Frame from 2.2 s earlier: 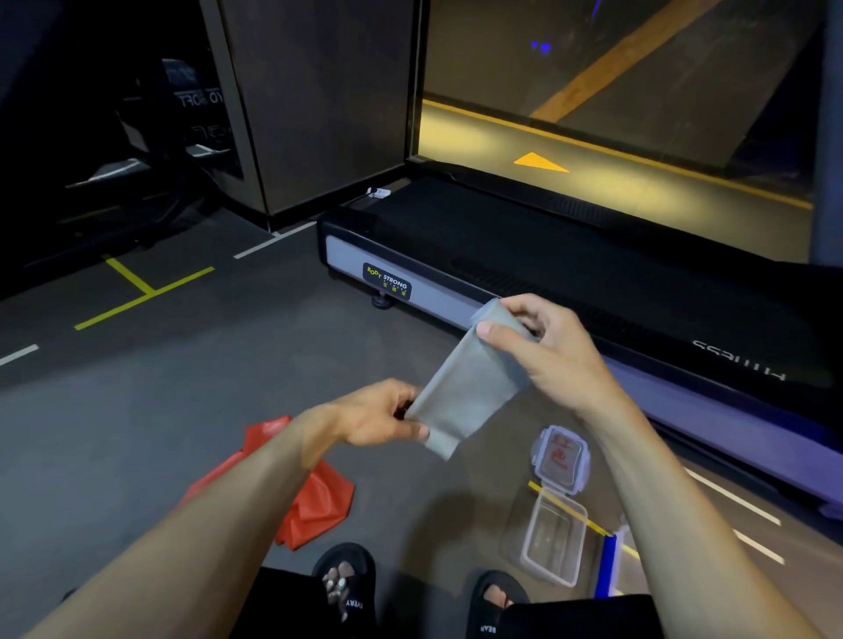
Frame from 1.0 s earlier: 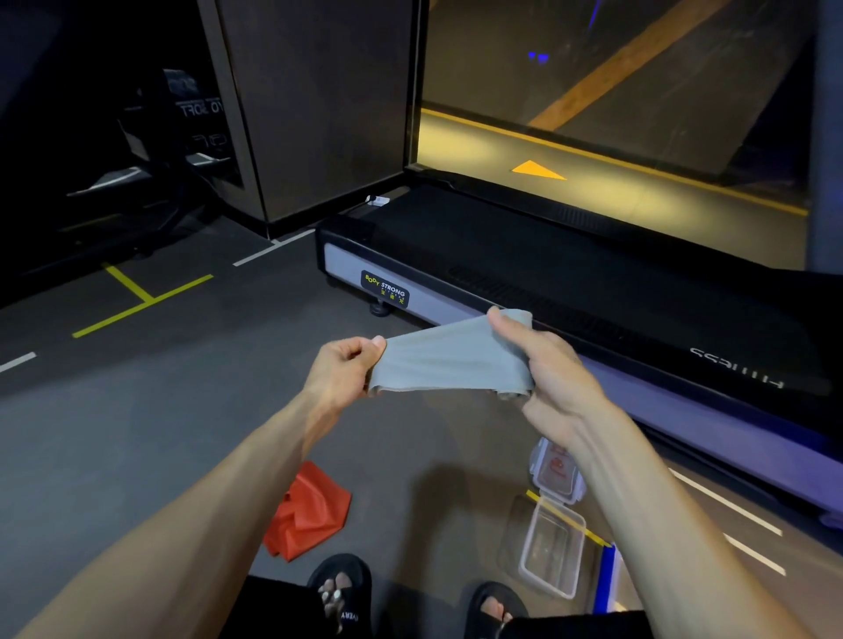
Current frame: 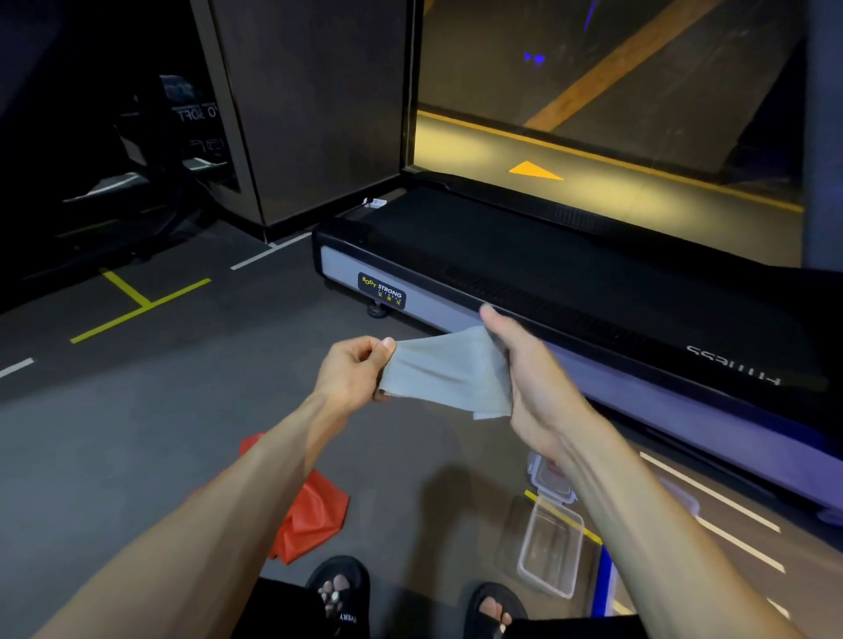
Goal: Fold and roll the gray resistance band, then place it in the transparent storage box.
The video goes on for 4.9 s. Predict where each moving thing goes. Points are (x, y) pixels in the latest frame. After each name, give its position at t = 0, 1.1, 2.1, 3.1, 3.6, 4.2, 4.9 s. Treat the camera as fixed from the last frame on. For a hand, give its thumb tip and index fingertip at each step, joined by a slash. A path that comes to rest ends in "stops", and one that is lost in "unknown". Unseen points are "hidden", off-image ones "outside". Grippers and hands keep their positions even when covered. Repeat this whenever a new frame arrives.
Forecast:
gray resistance band: (452, 372) (457, 373) (455, 358) (461, 366) (460, 378) (476, 387) (466, 370)
left hand: (390, 339)/(392, 367) (407, 338)/(410, 365) (409, 331)/(416, 355) (430, 331)/(438, 355) (444, 342)/(451, 370) (456, 349)/(451, 377) (453, 326)/(463, 353)
right hand: (469, 315)/(457, 344) (473, 316)/(457, 348) (499, 316)/(468, 335) (488, 317)/(457, 344) (493, 332)/(461, 348) (470, 337)/(462, 358) (494, 340)/(468, 352)

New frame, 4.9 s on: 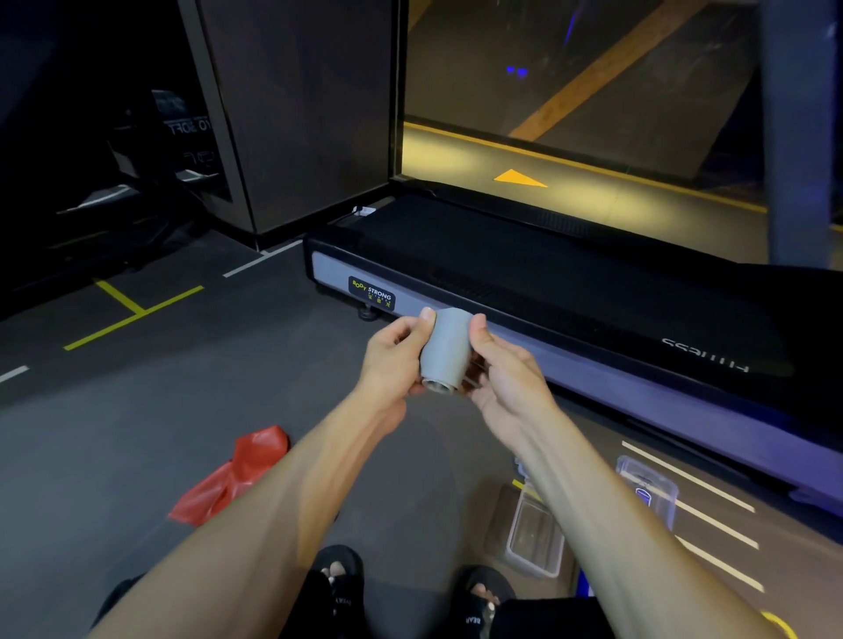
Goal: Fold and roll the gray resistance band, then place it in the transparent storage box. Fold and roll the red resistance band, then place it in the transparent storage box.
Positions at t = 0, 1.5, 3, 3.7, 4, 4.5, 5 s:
gray resistance band: (445, 349) (479, 330) (610, 538) (610, 540) (607, 539) (597, 535) hidden
red resistance band: (240, 470) (240, 470) (240, 470) (240, 470) (240, 470) (240, 470) (325, 424)
left hand: (432, 309)/(442, 335) (480, 346)/(477, 331) (506, 498)/(516, 498) (516, 506)/(531, 498) (512, 501)/(527, 494) (470, 487)/(478, 480) (323, 520)/(324, 496)
right hand: (468, 319)/(447, 334) (485, 318)/(476, 330) (614, 545)/(624, 554) (603, 542)/(613, 548) (604, 540)/(612, 544) (501, 493)/(500, 486) (374, 494)/(373, 487)

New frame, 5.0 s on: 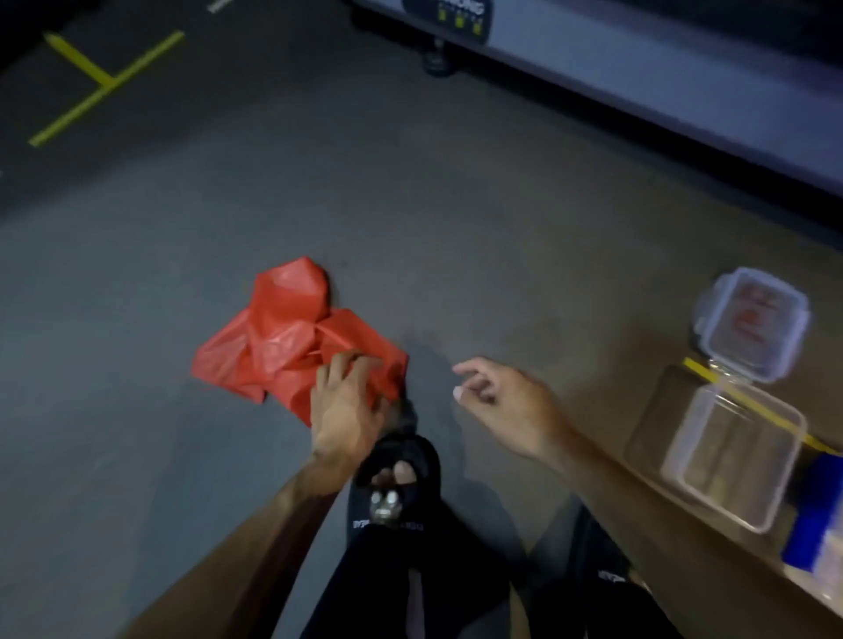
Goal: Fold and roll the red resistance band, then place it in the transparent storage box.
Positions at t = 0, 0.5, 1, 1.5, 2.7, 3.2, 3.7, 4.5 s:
red resistance band: (296, 343) (343, 340) (477, 49) outside (506, 249) (674, 360) (602, 289) (643, 343)
left hand: (379, 405)/(380, 370) (347, 265)/(329, 303) unknown
right hand: (457, 388)/(454, 371) (478, 401)/(473, 388) (564, 61)/outside unknown

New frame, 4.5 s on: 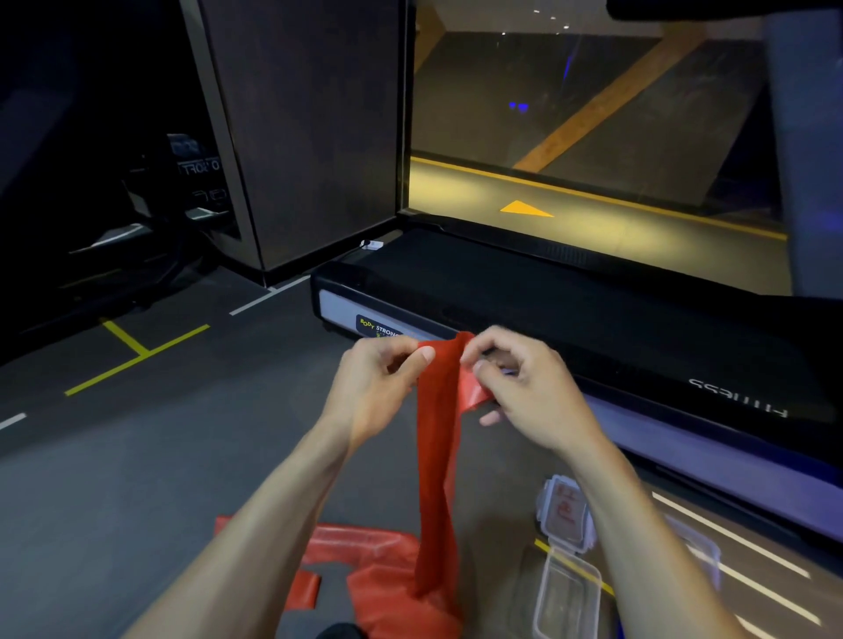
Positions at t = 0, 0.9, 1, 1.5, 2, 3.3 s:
red resistance band: (436, 494) (427, 505) (427, 507) (428, 512) (433, 515) (424, 497)
left hand: (433, 347)/(430, 369) (445, 355)/(452, 357) (445, 353)/(456, 360) (447, 356)/(459, 362) (448, 361)/(465, 367) (439, 339)/(442, 359)
right hand: (483, 364)/(463, 362) (461, 359)/(467, 363) (461, 357)/(469, 358) (459, 362)/(470, 367) (466, 358)/(480, 367) (490, 341)/(494, 351)

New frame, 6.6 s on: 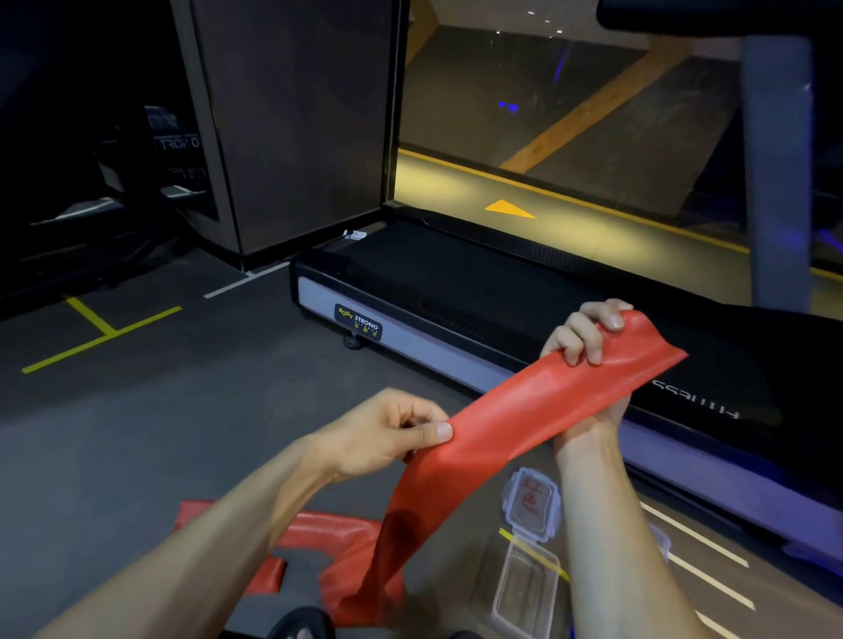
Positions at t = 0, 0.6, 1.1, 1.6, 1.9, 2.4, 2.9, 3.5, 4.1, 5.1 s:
red resistance band: (428, 487) (387, 466) (342, 486) (342, 491) (346, 493) (384, 477) (385, 477) (372, 478) (366, 466) (359, 487)
left hand: (455, 430)/(452, 446) (434, 401)/(424, 420) (413, 400)/(406, 420) (409, 411)/(396, 428) (413, 408)/(404, 426) (412, 427)/(405, 424) (415, 426)/(408, 423) (402, 426)/(389, 435) (401, 385)/(375, 397) (406, 429)/(384, 442)

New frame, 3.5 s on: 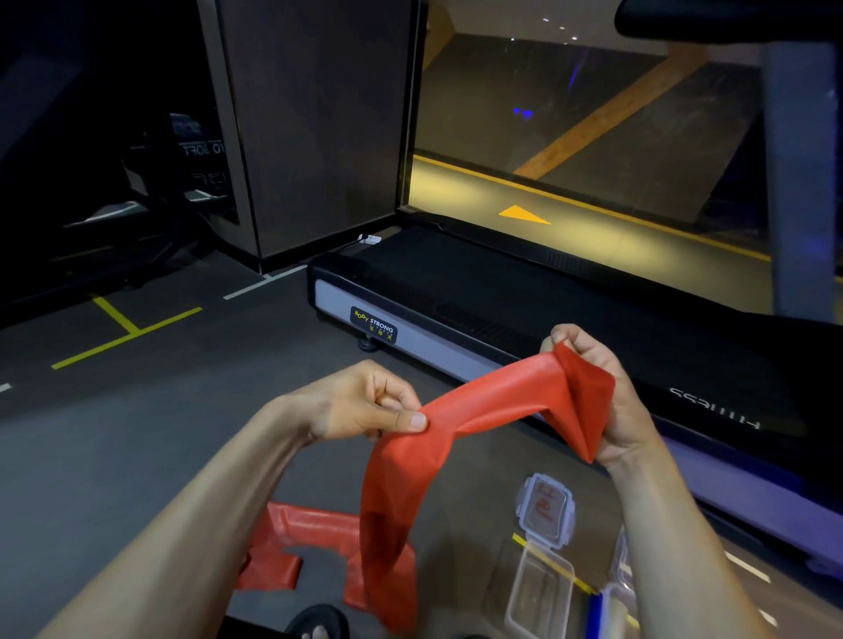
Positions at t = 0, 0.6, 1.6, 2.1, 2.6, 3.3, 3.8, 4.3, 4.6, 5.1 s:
red resistance band: (398, 474) (394, 462) (386, 483) (418, 479) (426, 479) (393, 457) (403, 472) (405, 466) (417, 464) (411, 457)
left hand: (426, 425)/(414, 433) (429, 384)/(402, 395) (431, 428)/(411, 439) (450, 442)/(438, 442) (455, 434)/(444, 438) (439, 397)/(419, 407) (442, 414)/(422, 431) (428, 426)/(410, 440) (436, 419)/(426, 428) (435, 400)/(421, 416)
right hand: (552, 340)/(555, 343) (559, 333)/(557, 334) (444, 398)/(445, 400) (525, 340)/(526, 337) (546, 343)/(541, 339) (550, 351)/(545, 354) (445, 396)/(443, 397) (523, 338)/(527, 336) (540, 332)/(544, 331) (546, 330)/(547, 334)

